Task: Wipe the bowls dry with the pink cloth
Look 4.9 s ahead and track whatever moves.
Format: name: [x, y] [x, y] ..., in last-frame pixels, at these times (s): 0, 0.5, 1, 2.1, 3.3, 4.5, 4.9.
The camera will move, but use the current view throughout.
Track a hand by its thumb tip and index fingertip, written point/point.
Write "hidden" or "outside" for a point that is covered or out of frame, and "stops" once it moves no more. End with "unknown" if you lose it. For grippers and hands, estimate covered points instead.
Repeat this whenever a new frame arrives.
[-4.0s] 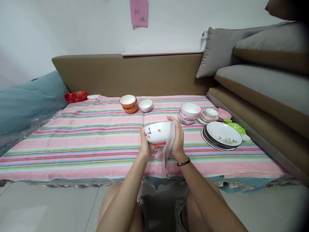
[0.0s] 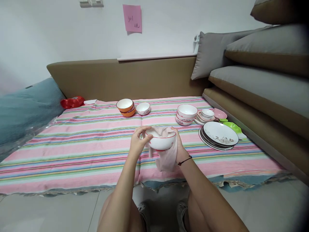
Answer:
white bowl with red rim and pattern: [161, 139] [164, 133] [163, 137] [162, 137] [162, 137] [150, 133] [146, 136]
pale pink cloth: [169, 154] [169, 151] [170, 149] [172, 152] [169, 153] [158, 146] [151, 140]
left hand: [152, 134]/[151, 129] [156, 133]/[150, 126] [163, 146]/[155, 127] [158, 142]/[154, 127] [150, 131]/[158, 132] [141, 128]/[146, 124] [137, 130]/[142, 125]

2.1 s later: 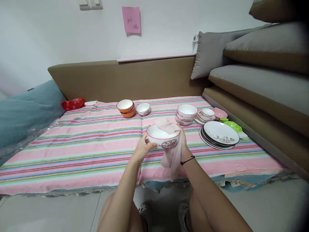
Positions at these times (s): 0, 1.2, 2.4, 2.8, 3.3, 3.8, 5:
white bowl with red rim and pattern: [163, 137] [163, 138] [150, 133] [146, 136] [149, 143] [160, 145] [158, 125]
pale pink cloth: [172, 152] [169, 153] [158, 146] [152, 140] [153, 148] [163, 144] [163, 136]
left hand: [158, 142]/[154, 127] [150, 131]/[159, 132] [141, 129]/[146, 125] [137, 130]/[143, 126] [141, 133]/[148, 128] [156, 135]/[158, 134] [160, 127]/[161, 131]
right hand: [176, 123]/[164, 122] [180, 127]/[172, 124] [157, 137]/[157, 122] [152, 140]/[152, 125] [160, 141]/[152, 133] [167, 142]/[171, 131] [168, 121]/[162, 120]

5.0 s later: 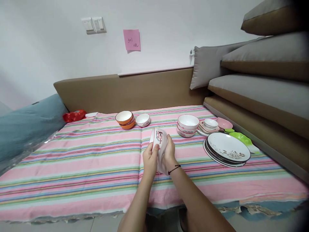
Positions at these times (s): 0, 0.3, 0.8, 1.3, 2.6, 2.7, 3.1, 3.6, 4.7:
white bowl with red rim and pattern: [157, 140] [153, 147] [158, 148] [153, 141] [145, 141] [145, 141] [149, 142] stops
pale pink cloth: [163, 151] [157, 145] [157, 147] [157, 148] [155, 151] [154, 151] [156, 154] [155, 152] [159, 151]
left hand: [158, 143]/[160, 147] [151, 140]/[152, 140] [158, 147]/[157, 156] [147, 142]/[149, 148] [138, 142]/[139, 149] [138, 142]/[139, 150] [142, 143]/[143, 151] [141, 143]/[141, 151] [143, 142]/[146, 142]
right hand: [168, 135]/[162, 134] [160, 144]/[158, 136] unknown

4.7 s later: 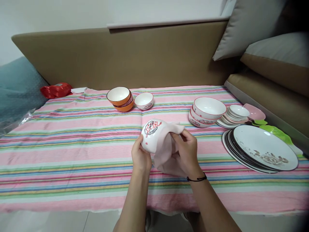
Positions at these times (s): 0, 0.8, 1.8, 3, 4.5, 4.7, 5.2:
white bowl with red rim and pattern: [153, 135] [157, 134] [158, 132] [160, 137] [154, 135] [156, 136] [159, 133]
pale pink cloth: [166, 148] [168, 144] [169, 146] [170, 155] [165, 156] [166, 154] [175, 141]
left hand: [143, 134]/[147, 133] [145, 135]/[149, 128] [150, 133]/[152, 130] [150, 138]/[152, 131] [141, 136]/[145, 130] [144, 133]/[150, 130] [161, 140]/[159, 153]
right hand: [171, 132]/[172, 133] [175, 129]/[169, 125] [174, 129]/[171, 124] [167, 143]/[166, 137] [165, 140]/[165, 128] [167, 134]/[166, 125] [170, 137]/[169, 131]

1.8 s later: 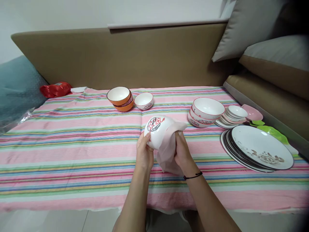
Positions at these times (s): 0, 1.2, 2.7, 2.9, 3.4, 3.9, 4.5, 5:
white bowl with red rim and pattern: [158, 131] [159, 137] [153, 135] [155, 135] [159, 133] [154, 140] [162, 139] [150, 136]
pale pink cloth: [168, 146] [169, 155] [164, 155] [165, 153] [174, 140] [168, 131] [170, 163] [179, 143]
left hand: [150, 133]/[152, 129] [149, 137]/[151, 130] [141, 135]/[145, 129] [144, 132]/[150, 130] [161, 139]/[159, 153] [170, 153]/[160, 161] [155, 135]/[151, 129] [141, 135]/[142, 132]
right hand: [173, 128]/[170, 124] [166, 142]/[166, 136] [164, 139]/[164, 128] [167, 134]/[166, 125] [169, 136]/[168, 130] [164, 138]/[168, 141] [172, 133]/[172, 134] [201, 125]/[184, 121]

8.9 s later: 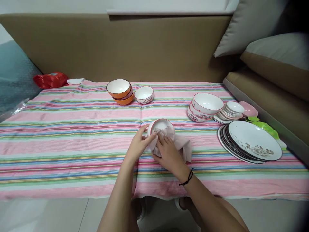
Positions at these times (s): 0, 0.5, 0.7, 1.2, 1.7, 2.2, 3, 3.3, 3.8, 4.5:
left hand: [156, 134]/[151, 126] [154, 138]/[149, 142] [144, 132]/[140, 136] [147, 128]/[148, 123] [155, 132]/[151, 120] [151, 128]/[152, 121] [154, 128]/[157, 129] [153, 128]/[157, 132] [151, 126]/[156, 130] [151, 125]/[154, 126]
right hand: [154, 153]/[152, 138] [153, 154]/[153, 137] [154, 154]/[151, 136] [153, 147]/[148, 139] [158, 147]/[149, 140] [160, 146]/[157, 141] [161, 148]/[159, 137] [151, 150]/[150, 145] [157, 149]/[157, 138] [159, 146]/[161, 146]

